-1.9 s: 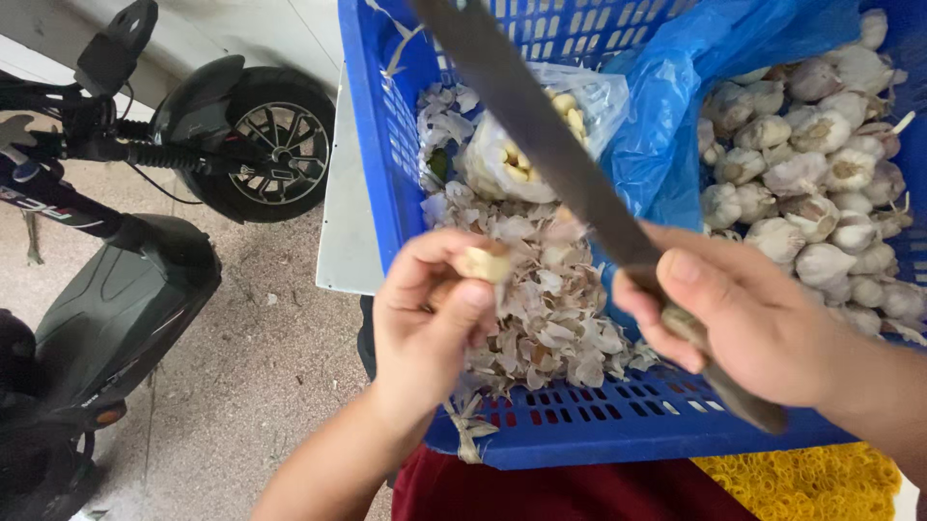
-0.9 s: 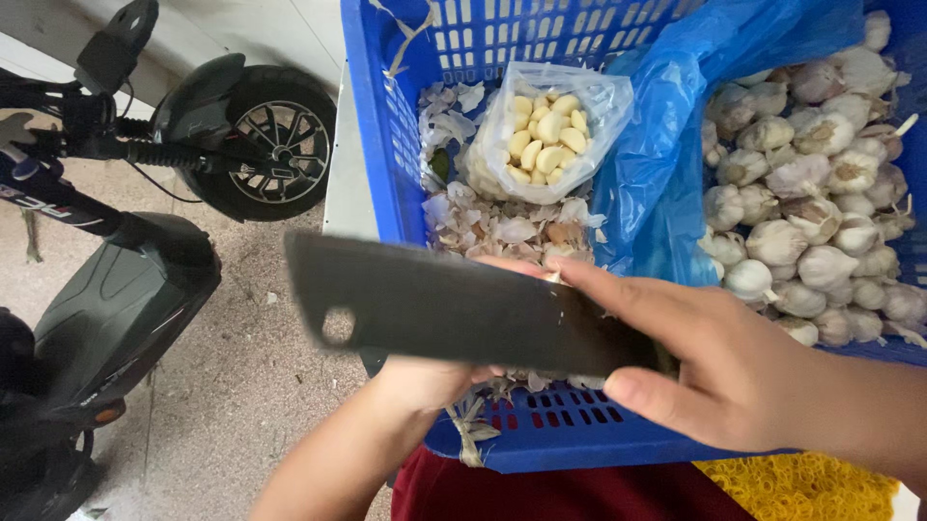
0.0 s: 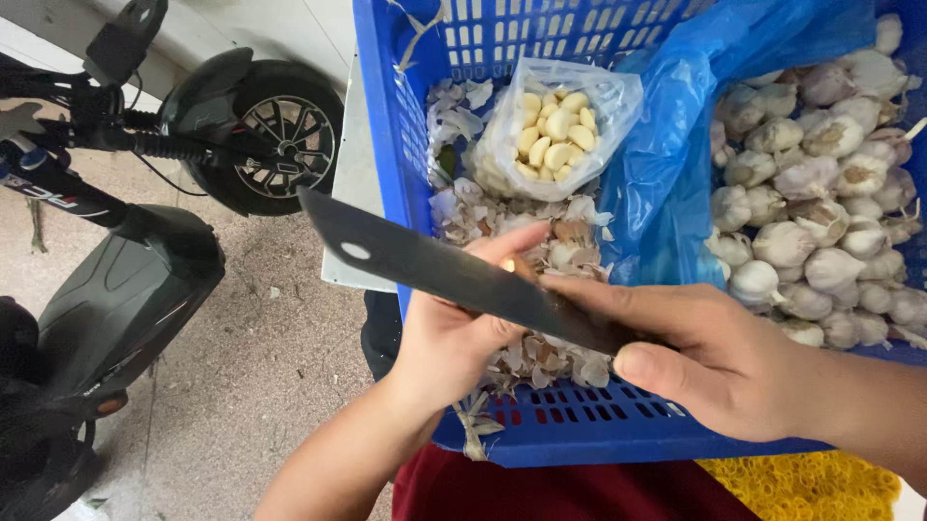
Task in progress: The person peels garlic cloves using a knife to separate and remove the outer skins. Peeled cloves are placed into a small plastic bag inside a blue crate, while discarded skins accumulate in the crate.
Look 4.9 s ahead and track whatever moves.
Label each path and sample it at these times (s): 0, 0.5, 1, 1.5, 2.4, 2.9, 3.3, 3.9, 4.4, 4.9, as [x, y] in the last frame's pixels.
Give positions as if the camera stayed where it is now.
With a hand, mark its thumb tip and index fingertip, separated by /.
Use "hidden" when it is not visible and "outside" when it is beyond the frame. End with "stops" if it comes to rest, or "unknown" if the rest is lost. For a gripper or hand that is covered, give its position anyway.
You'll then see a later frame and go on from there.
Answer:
cleaver knife: [500, 292] [578, 235] [703, 189] [511, 274] [514, 231] [706, 163] [548, 235] [509, 300] [519, 245] [513, 252]
large garlic clove: [511, 266] [527, 276] [484, 231] [495, 247] [517, 281] [531, 147] hidden hidden hidden hidden
small garlic clove: hidden hidden hidden hidden hidden hidden [526, 175] [546, 263] hidden hidden
left hand: [532, 313]/[532, 230] [527, 297]/[525, 243] [483, 245]/[493, 201] [501, 261]/[518, 241] [519, 302]/[511, 278] [519, 166]/[527, 146] [509, 172]/[525, 147] [541, 272]/[563, 239] [550, 300]/[547, 242] [544, 289]/[539, 256]
right hand: [638, 357]/[573, 286] [680, 259]/[682, 367] [797, 239]/[701, 319] [625, 350]/[583, 238] [647, 341]/[589, 258] [790, 262]/[684, 196] [688, 314]/[625, 246] [627, 371]/[578, 253] [646, 337]/[573, 246] [633, 340]/[561, 261]

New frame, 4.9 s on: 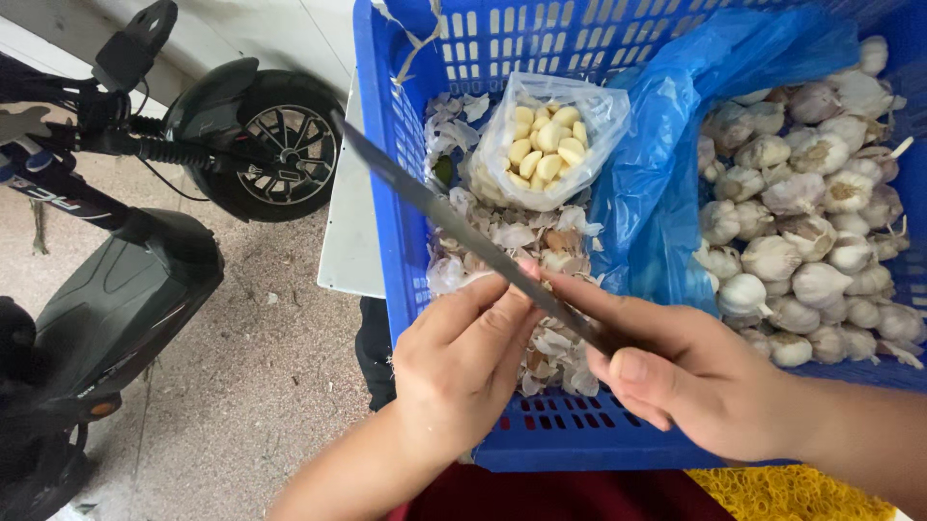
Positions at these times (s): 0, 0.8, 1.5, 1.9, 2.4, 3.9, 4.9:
cleaver knife: [507, 269] [575, 209] [482, 323] [546, 245] [485, 290] [494, 289] [505, 293]
small garlic clove: hidden [490, 262] [530, 284] [534, 280] [531, 280] [529, 296] [545, 274]
left hand: [537, 306]/[531, 275] [478, 281]/[501, 248] [509, 305]/[512, 283] [506, 287]/[520, 259] [523, 303]/[515, 268] [531, 320]/[505, 313] [518, 312]/[517, 272]
right hand: [622, 359]/[554, 278] [664, 310]/[593, 244] [591, 384]/[558, 271] [641, 301]/[597, 349] [600, 369]/[560, 281] [619, 371]/[550, 299] [625, 377]/[584, 276]

